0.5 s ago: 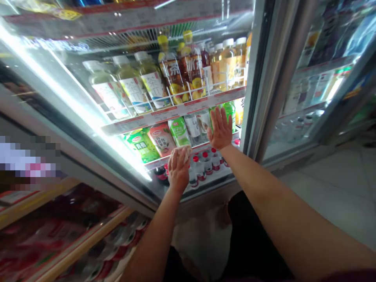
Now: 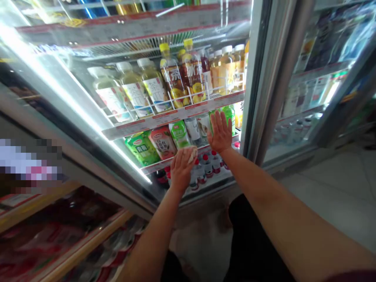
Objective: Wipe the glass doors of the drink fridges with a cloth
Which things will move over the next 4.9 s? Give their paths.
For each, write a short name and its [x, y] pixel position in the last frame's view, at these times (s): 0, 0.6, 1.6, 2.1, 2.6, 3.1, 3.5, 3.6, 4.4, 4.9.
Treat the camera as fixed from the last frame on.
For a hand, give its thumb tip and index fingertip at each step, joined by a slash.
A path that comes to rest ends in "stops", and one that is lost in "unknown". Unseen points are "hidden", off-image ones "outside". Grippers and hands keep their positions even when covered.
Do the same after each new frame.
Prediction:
small whitish cloth: [188, 154] [164, 156] [126, 167] [130, 168] [134, 168] [134, 164] [159, 162] [154, 154] [171, 144] [192, 148]
left hand: [189, 162]/[198, 154] [169, 165]/[172, 156] [149, 171]/[136, 159] unknown

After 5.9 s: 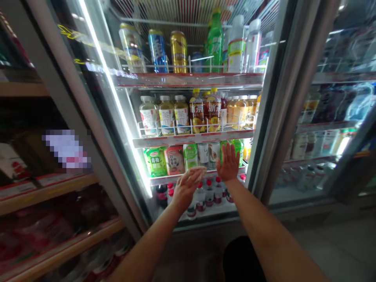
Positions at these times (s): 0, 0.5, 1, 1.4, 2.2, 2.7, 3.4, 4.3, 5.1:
small whitish cloth: [196, 173] [207, 166] [230, 166] [220, 167] [232, 153] [243, 158] [252, 175] [206, 164] [182, 149]
left hand: [195, 179]/[203, 170] [204, 180]/[204, 164] [154, 174]/[146, 162] [154, 174]/[148, 163] [154, 174]/[146, 164] [155, 175]/[150, 162] stops
right hand: [217, 158]/[222, 145] [204, 178]/[211, 163] [228, 172]/[226, 162] [220, 174]/[215, 167] [227, 161]/[231, 153] [237, 163]/[243, 157] [247, 171]/[254, 167] [208, 168]/[203, 160] [185, 159]/[176, 151]

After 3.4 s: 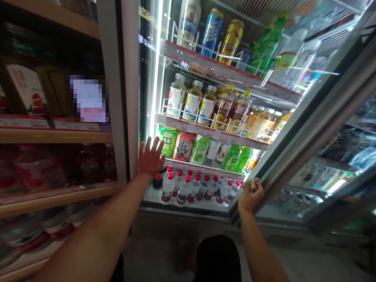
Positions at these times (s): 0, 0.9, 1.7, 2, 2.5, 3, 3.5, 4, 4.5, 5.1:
small whitish cloth: [254, 185] [219, 160] [205, 139] [196, 135] [189, 144] [184, 158] [193, 164] [206, 173] [217, 181] [244, 181]
right hand: [251, 180]/[257, 178] [220, 165]/[218, 156] [204, 150]/[200, 139] [197, 149]/[191, 136] [191, 157]/[183, 146] [186, 171]/[177, 161] [195, 176]/[187, 167] [208, 181]/[202, 175] [221, 186]/[215, 180] [242, 186]/[242, 180]

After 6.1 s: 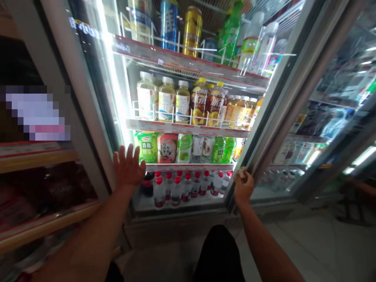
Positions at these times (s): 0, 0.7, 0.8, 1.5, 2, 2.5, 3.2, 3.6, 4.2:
small whitish cloth: [241, 174] [211, 176] [211, 169] [175, 180] [159, 183] [157, 169] [148, 142] [150, 127] [184, 126]
right hand: [238, 176]/[243, 173] [211, 178]/[210, 172] [211, 174]/[210, 167] [180, 182]/[173, 175] [162, 187]/[154, 181] [161, 176]/[152, 170] [154, 149]/[143, 140] [157, 134]/[147, 124] [188, 136]/[182, 128]

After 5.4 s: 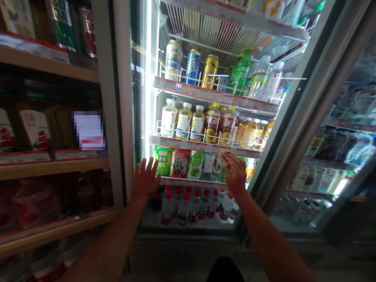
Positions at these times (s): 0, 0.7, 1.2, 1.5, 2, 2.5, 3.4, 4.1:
small whitish cloth: [226, 157] [251, 149] [256, 158] [269, 147] [259, 132] [222, 127] [168, 132] [181, 108]
right hand: [227, 161]/[225, 154] [249, 155]/[253, 147] [253, 161]/[260, 152] [265, 149]/[272, 144] [253, 137]/[261, 129] [222, 135]/[222, 123] [173, 140]/[162, 130] [187, 120]/[177, 107]

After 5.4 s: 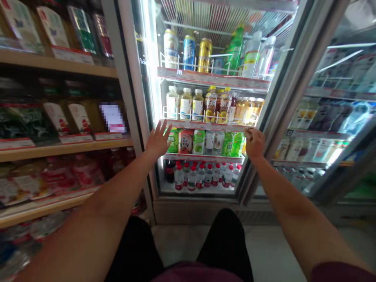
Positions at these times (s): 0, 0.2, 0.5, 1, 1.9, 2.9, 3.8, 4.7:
small whitish cloth: [249, 133] [245, 154] [248, 146] [240, 140] [210, 135] [166, 137] [178, 147] [172, 133]
left hand: [170, 141]/[171, 125] [171, 145]/[171, 127] [170, 145]/[171, 127] [170, 147]/[171, 129] [171, 149]/[168, 135] [169, 142]/[163, 132] [181, 158]/[185, 143] [174, 143]/[177, 131]
right hand: [248, 138]/[246, 133] [247, 155]/[244, 150] [248, 150]/[246, 145] [238, 145]/[238, 139] [211, 139]/[207, 133] [231, 132]/[237, 121] [229, 136]/[234, 123] [235, 142]/[234, 125]

